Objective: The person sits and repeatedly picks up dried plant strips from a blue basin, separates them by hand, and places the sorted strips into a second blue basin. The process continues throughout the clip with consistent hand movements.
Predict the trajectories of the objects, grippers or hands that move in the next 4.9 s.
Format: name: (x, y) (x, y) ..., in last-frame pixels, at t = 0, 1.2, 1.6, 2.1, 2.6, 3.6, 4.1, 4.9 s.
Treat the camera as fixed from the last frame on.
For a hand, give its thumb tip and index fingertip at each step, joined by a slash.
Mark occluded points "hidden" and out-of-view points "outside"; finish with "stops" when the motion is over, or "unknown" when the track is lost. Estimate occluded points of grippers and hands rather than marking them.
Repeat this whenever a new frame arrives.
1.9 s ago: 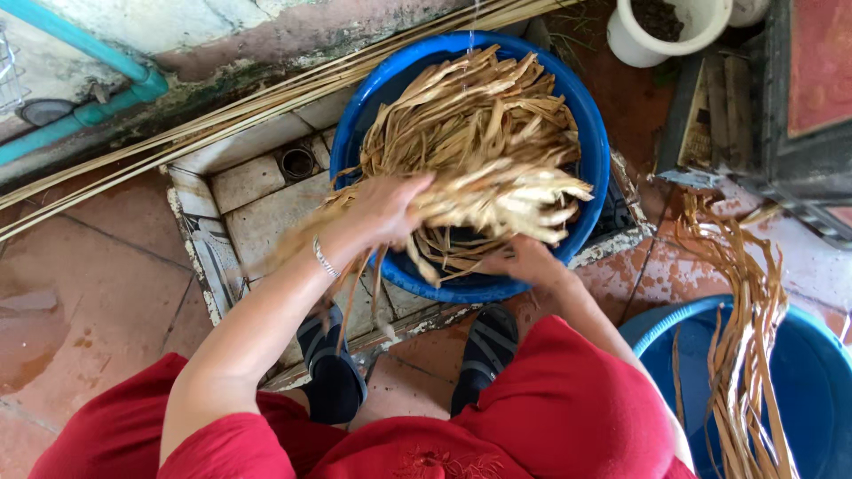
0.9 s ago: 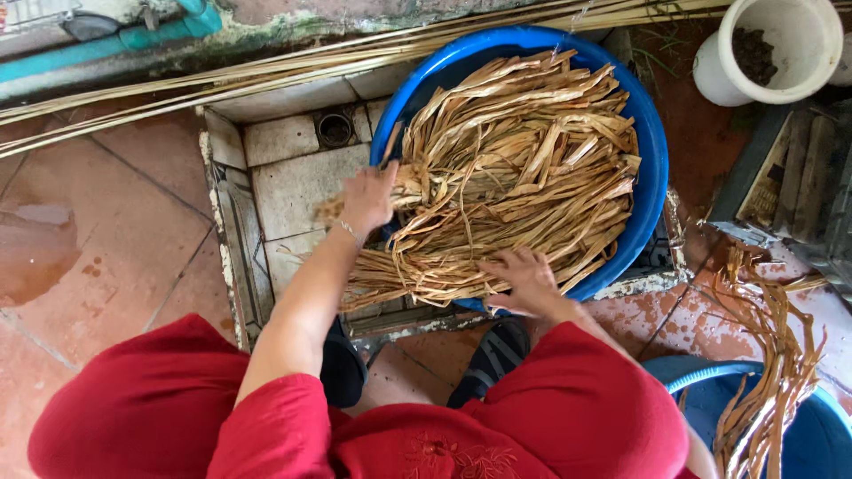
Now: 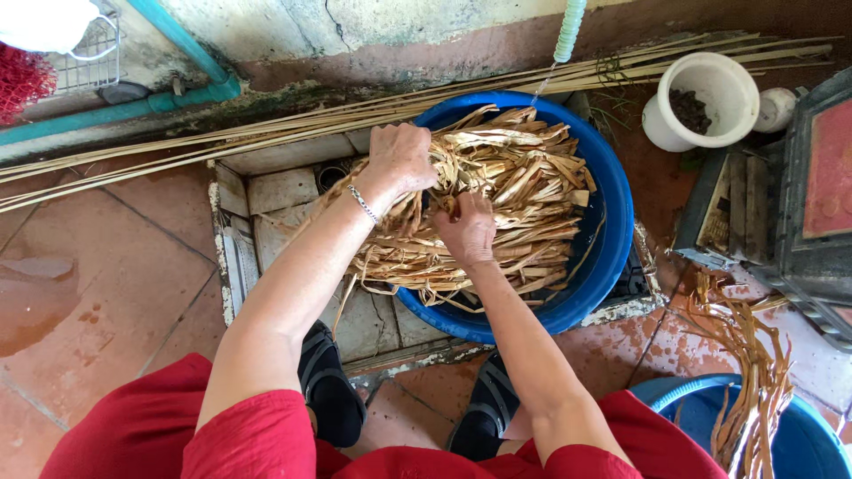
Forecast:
bundle of dried plant strips: (439, 213) (446, 222) stops
left hand: (416, 170)/(414, 165) (392, 187)/(406, 147) (422, 219)/(427, 165) (434, 204)/(435, 199) (443, 213)/(443, 206) (450, 189)/(444, 188) (394, 165)/(397, 172) (417, 215)/(409, 197)
right hand: (440, 209)/(456, 209) (472, 211)/(474, 212) (488, 200)/(480, 207) (510, 174)/(516, 159) (449, 218)/(453, 210) (464, 207)/(462, 204) (435, 249)/(446, 241) (414, 280)/(413, 263)

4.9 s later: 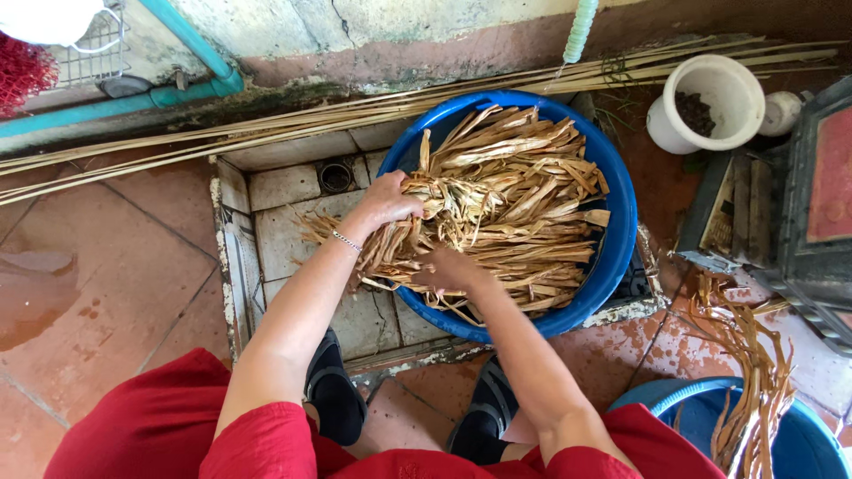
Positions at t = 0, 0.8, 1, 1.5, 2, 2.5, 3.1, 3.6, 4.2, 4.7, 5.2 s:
bundle of dried plant strips: (450, 226) (448, 240) (449, 238) (452, 234) (444, 217) (450, 228) (454, 248) (454, 252) (460, 213) (458, 232) (445, 219)
left hand: (421, 214)/(413, 196) (425, 227)/(439, 207) (422, 231)/(433, 204) (422, 226)/(425, 196) (397, 180)/(407, 150) (388, 231)/(402, 175) (436, 234)/(465, 214) (456, 223)/(467, 213) (445, 199)/(446, 194) (441, 229)/(444, 206) (481, 236)/(485, 235)
right hand: (417, 279)/(416, 262) (468, 212)/(470, 214) (456, 209)/(459, 219) (525, 176)/(519, 196) (584, 158)/(579, 150) (523, 218)/(550, 181) (520, 260)/(508, 217) (515, 231)/(516, 226) (531, 245)/(538, 210) (627, 280)/(639, 243) (609, 337)/(618, 304)

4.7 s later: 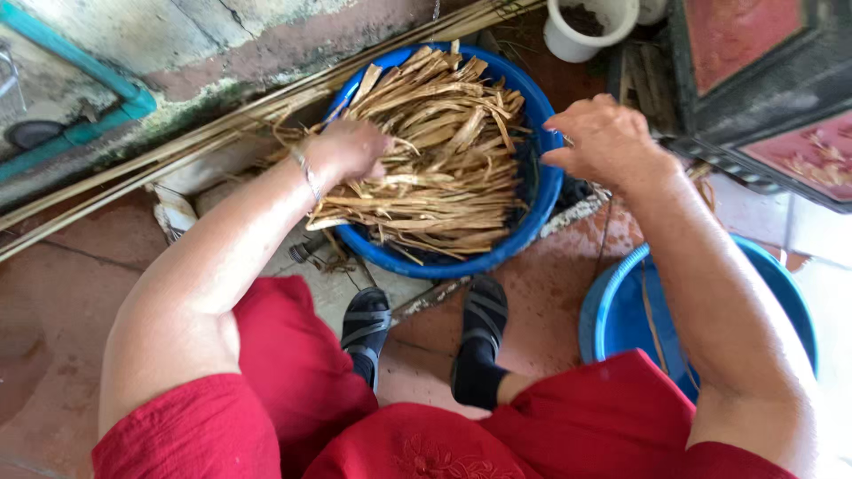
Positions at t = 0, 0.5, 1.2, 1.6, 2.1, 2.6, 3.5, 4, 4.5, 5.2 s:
long brown dried plant strip: hidden hidden hidden hidden (493, 209) (549, 114) (534, 160) (547, 174) (556, 184) (547, 211)
left hand: (382, 178)/(380, 157) (423, 177)/(427, 175) (474, 230)/(472, 228) (464, 237)/(466, 223) (480, 212)/(480, 220) (557, 93)/(564, 98) (562, 128)/(559, 154) (553, 164)/(545, 190) (537, 187)/(532, 208) (482, 215)/(469, 236)
right hand: (551, 164)/(552, 130) (552, 219)/(553, 191) (560, 227)/(557, 209) (545, 227)/(547, 209) (546, 219)/(548, 205) (570, 74)/(546, 71) (619, 71)/(602, 76) (667, 100)/(657, 95) (685, 116)/(678, 111) (745, 171)/(730, 145)

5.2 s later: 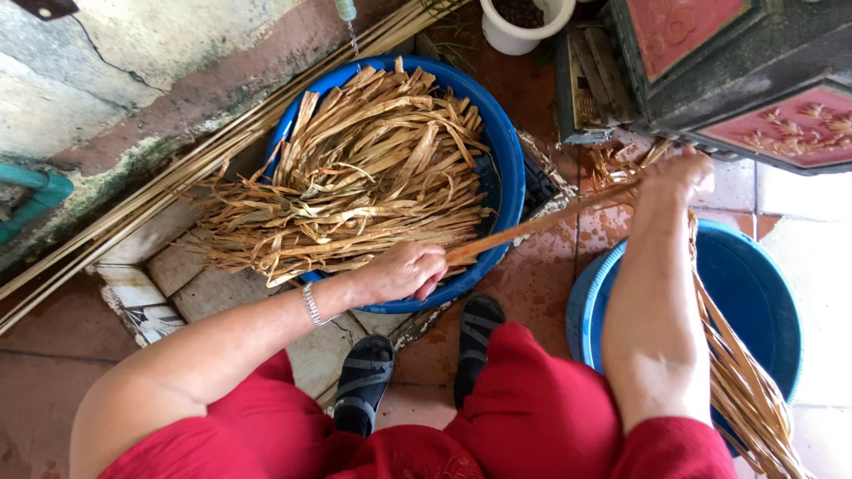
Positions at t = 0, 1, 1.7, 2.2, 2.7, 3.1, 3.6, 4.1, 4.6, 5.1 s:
long brown dried plant strip: (513, 233) (509, 221) (471, 224) (480, 213) (495, 218) (490, 226) (461, 238) (478, 209) (493, 210) (481, 212)
short tan dried plant strip: hidden hidden (450, 160) (249, 136) (232, 217) stops
long pale dried plant strip: hidden hidden hidden hidden hidden (395, 170) (403, 159) (434, 172) (461, 159) (468, 139)
left hand: (443, 260)/(434, 282) (399, 227)/(394, 231) (460, 162)/(460, 175) (255, 125)/(262, 118) (371, 218)/(376, 203) (381, 171)/(378, 177) (434, 142)/(428, 143) (332, 194)/(320, 192) (372, 179)/(382, 170) (477, 156)/(476, 152)
right hand: (706, 157)/(688, 132) (590, 124)/(591, 136) (474, 143)/(470, 146) (547, 109)/(521, 118) (568, 125)/(540, 138) (543, 133)/(522, 146) (476, 148)/(447, 173) (506, 122)/(496, 117) (486, 135)/(487, 127) (480, 128)/(474, 128)

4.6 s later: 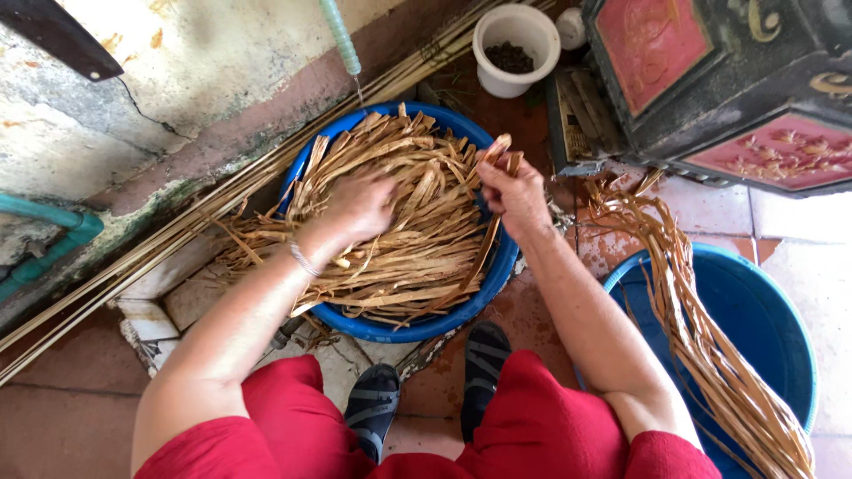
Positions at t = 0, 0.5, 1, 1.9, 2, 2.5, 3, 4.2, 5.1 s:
long brown dried plant strip: (490, 237) (478, 238) (476, 239) (520, 226) (519, 228) (523, 232) (521, 229) (495, 239) (575, 243)
long pale dried plant strip: (459, 190) (463, 171) (481, 172) (497, 176) (496, 175) (501, 202) (503, 182) (504, 210) (527, 252)
left hand: (377, 211)/(386, 203) (472, 187)/(472, 183) (477, 179)/(478, 202) (473, 201)/(466, 200) (467, 197)/(456, 188) (473, 225)/(466, 244) (467, 206)/(467, 215) (483, 220)/(479, 242) (391, 294)/(381, 296)
right hand: (481, 168)/(481, 161) (474, 161)/(469, 162) (499, 146)/(482, 152) (574, 121)/(558, 127) (580, 126)/(561, 131) (570, 130)/(559, 138) (574, 128)/(564, 135) (572, 135)/(560, 143) (736, 190)/(717, 192)

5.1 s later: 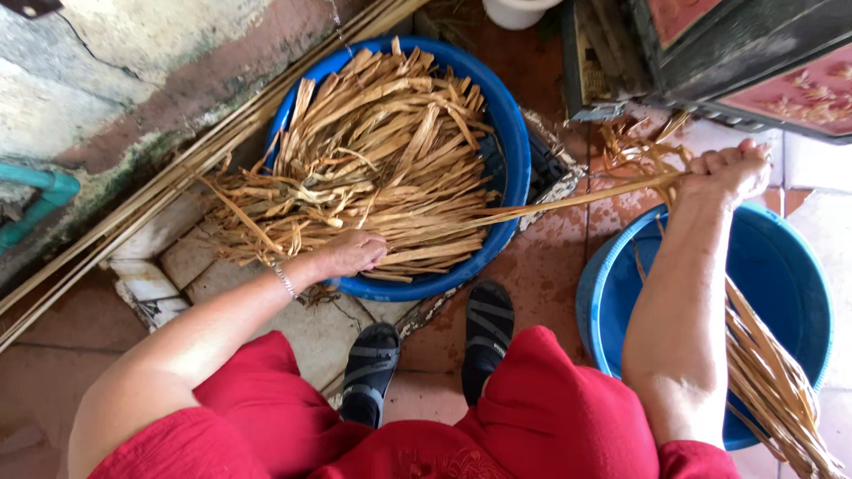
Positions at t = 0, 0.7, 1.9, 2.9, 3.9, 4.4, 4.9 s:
long brown dried plant strip: (586, 197) (552, 203) (522, 196) (514, 207) (571, 220) (574, 223) (544, 236)
long pale dried plant strip: (532, 209) (503, 231) hidden hidden hidden hidden hidden
left hand: (387, 254)/(377, 256) (412, 207)/(405, 211) (481, 173)/(491, 171) (513, 139)/(505, 167) (425, 244)/(414, 247) (382, 202)/(389, 202) (434, 194)/(436, 201)
right hand: (774, 136)/(753, 139) (688, 102)/(653, 118) (539, 111)/(531, 107) (531, 119)/(511, 129) (725, 140)/(704, 138) (739, 108)/(716, 120) (565, 134)/(547, 149)

